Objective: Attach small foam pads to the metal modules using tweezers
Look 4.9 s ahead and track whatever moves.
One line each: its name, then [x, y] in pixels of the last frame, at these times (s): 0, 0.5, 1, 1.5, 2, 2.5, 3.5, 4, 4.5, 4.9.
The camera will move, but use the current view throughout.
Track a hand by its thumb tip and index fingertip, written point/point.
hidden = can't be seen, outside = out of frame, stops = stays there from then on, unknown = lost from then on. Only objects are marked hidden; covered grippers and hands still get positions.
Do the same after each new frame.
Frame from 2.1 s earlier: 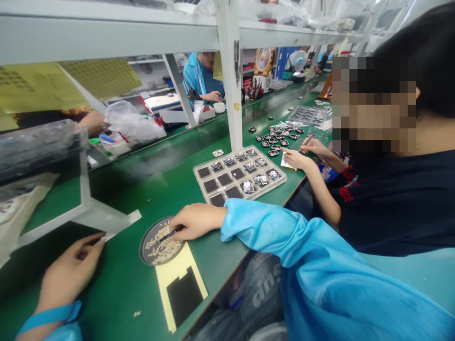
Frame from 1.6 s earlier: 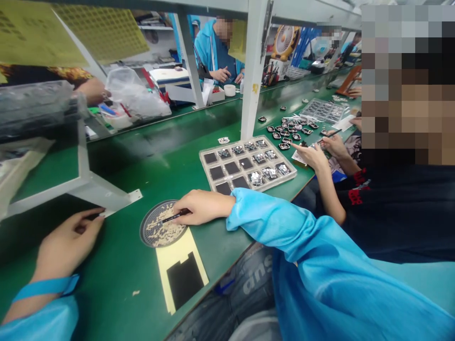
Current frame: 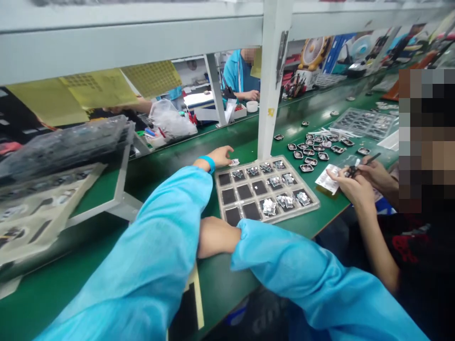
black tweezers: [188, 230] [193, 215] [199, 199] [189, 233] [186, 260] [185, 263] [183, 257] stops
small silver-white metal module: [234, 162] [221, 154] [148, 255] [161, 272] [172, 275] [174, 279] [180, 274] [181, 274] [179, 277] [172, 286]
left hand: [232, 164]/[233, 155] [225, 161]/[219, 155] [147, 261]/[160, 240] [167, 280]/[174, 254] [176, 270]/[180, 260] [176, 276]/[183, 264] [178, 276]/[191, 256] [178, 276]/[190, 255] [175, 274]/[189, 256] [169, 281]/[184, 263]
right hand: [190, 247]/[191, 244] [192, 240]/[193, 236] [190, 199]/[191, 200] [184, 238]/[188, 235] [182, 273]/[183, 267] [179, 277]/[179, 272] [177, 272]/[171, 270] [178, 273]/[168, 275] [179, 275]/[171, 271] [182, 269]/[178, 266]

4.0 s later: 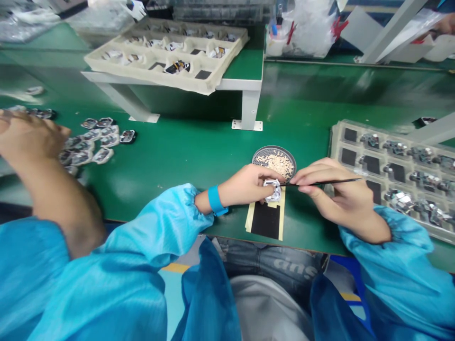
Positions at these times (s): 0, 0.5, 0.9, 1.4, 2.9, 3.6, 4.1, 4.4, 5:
black tweezers: [322, 183] [321, 182] [322, 181] outside [319, 151] [304, 155] stops
small silver-white metal module: [272, 189] [272, 191] [274, 195] [274, 184] [270, 162] stops
small circuit board: hidden hidden hidden hidden [285, 158] [279, 161] [277, 161] stops
left hand: [273, 190]/[286, 181] [273, 186]/[286, 181] [279, 189]/[289, 185] [282, 188]/[279, 177] [267, 160]/[276, 152] [280, 171]/[279, 147] stops
right hand: [299, 190]/[297, 185] [298, 192]/[300, 184] [313, 190]/[313, 185] outside/[443, 173] [294, 157]/[291, 161] [284, 163]/[287, 172] [283, 164]/[286, 171] [282, 163]/[285, 171] [283, 164]/[285, 164]

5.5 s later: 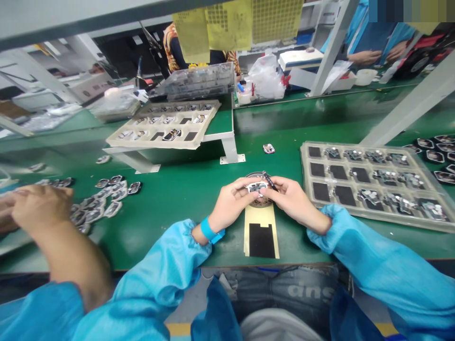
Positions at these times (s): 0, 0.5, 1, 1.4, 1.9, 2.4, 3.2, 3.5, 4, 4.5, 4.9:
black tweezers: [270, 182] [270, 184] [273, 191] [274, 182] [303, 159] [285, 169] [270, 201] [270, 200] [283, 187] [293, 177] [276, 198]
small silver-white metal module: [256, 189] [254, 190] [252, 193] [242, 183] [211, 172] [184, 163] stops
small pink-edged metal module: [269, 149] [269, 149] [269, 149] [269, 149] [269, 149] [266, 150] [225, 207] [225, 208] [236, 204] [237, 199] [236, 199]
small circuit board: [257, 189] [255, 190] [254, 193] [243, 182] hidden hidden hidden hidden hidden hidden hidden
left hand: [261, 194]/[262, 181] [260, 193]/[257, 187] [257, 195]/[260, 189] [239, 181]/[243, 175] [198, 153]/[199, 157] [261, 152]/[255, 147] [257, 193]/[259, 185] [256, 194]/[260, 187] [254, 196]/[260, 186] [253, 200]/[258, 185] [253, 200]/[253, 188]
right hand: [259, 192]/[260, 186] [257, 192]/[260, 192] [263, 194]/[260, 191] [266, 188]/[266, 188] [295, 159]/[291, 172] [281, 181]/[290, 183] [260, 216]/[264, 209] [262, 214]/[265, 209] [270, 194]/[271, 190] [274, 189]/[278, 185] [267, 210]/[267, 205]

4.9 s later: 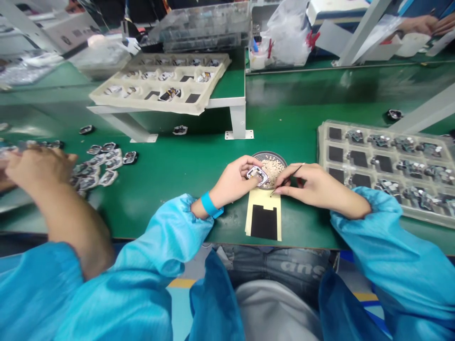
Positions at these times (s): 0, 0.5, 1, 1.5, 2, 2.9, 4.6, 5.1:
black tweezers: [287, 180] [312, 166] [307, 169] [303, 158] [321, 154] [294, 179] [423, 153] [292, 163]
small pink-edged metal module: [257, 175] [258, 178] [260, 180] [266, 178] [259, 168] [264, 164] [257, 175] [254, 164]
small circuit board: hidden hidden hidden hidden hidden hidden [376, 144] [267, 166]
left hand: [260, 181]/[261, 168] [265, 180]/[266, 169] [267, 183]/[268, 170] [275, 179]/[265, 174] [265, 170]/[260, 163] [264, 167]/[261, 155] [263, 170]/[268, 165] [264, 179]/[264, 155]
right hand: [276, 193]/[276, 188] [284, 178]/[288, 169] [281, 180]/[286, 173] [286, 158]/[293, 159] [297, 159]/[303, 157] [270, 188]/[273, 183] [369, 162]/[370, 159] [272, 169]/[273, 159]

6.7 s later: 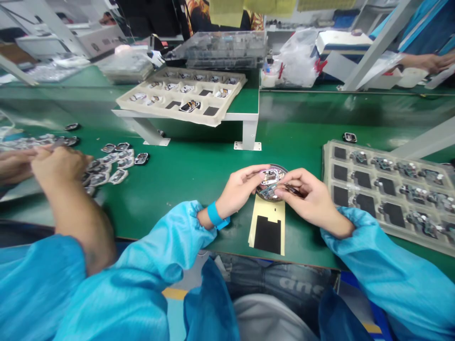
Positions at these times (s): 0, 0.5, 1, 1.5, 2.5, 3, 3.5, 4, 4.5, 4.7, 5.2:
black tweezers: [290, 189] [295, 180] [296, 180] [297, 180] [299, 187] [294, 193] [293, 186] [294, 182] [294, 179] [294, 179] [292, 181]
small circuit board: [269, 191] [272, 182] [273, 181] [273, 182] [275, 186] [270, 189] [271, 184] [272, 183] [272, 182] [271, 181] [274, 184]
left hand: [269, 175]/[271, 167] [264, 181]/[273, 169] [269, 188]/[275, 170] [270, 189]/[275, 171] [267, 173]/[271, 170] [272, 177]/[269, 175] [270, 175]/[272, 173] [276, 192]/[274, 172] [275, 189]/[275, 172] [276, 190]/[275, 172] [277, 188]/[278, 176]
right hand: [277, 193]/[283, 183] [278, 184]/[286, 178] [278, 183]/[285, 178] [279, 184]/[286, 179] [282, 190]/[287, 184] [277, 194]/[282, 189] [277, 188]/[283, 184] stops

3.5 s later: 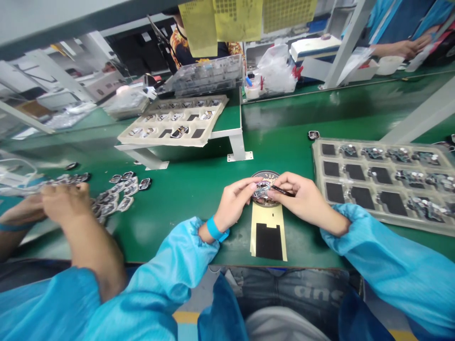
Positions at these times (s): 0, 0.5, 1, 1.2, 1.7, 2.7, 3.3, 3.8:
black tweezers: [282, 190] [283, 186] [283, 183] [283, 183] [282, 186] [279, 191] [285, 177] [306, 176]
small pink-edged metal module: [262, 189] [263, 189] [263, 188] [262, 188] [265, 190] [262, 193] [253, 183] [213, 144]
small circuit board: [262, 191] [263, 190] [263, 189] [262, 189] [265, 190] hidden [253, 183] hidden
left hand: [259, 184]/[263, 180] [268, 199]/[265, 179] [267, 196]/[266, 179] [267, 196]/[266, 179] [268, 195]/[268, 183] [263, 196]/[268, 184] [248, 181]/[251, 174] [232, 150]/[238, 162]

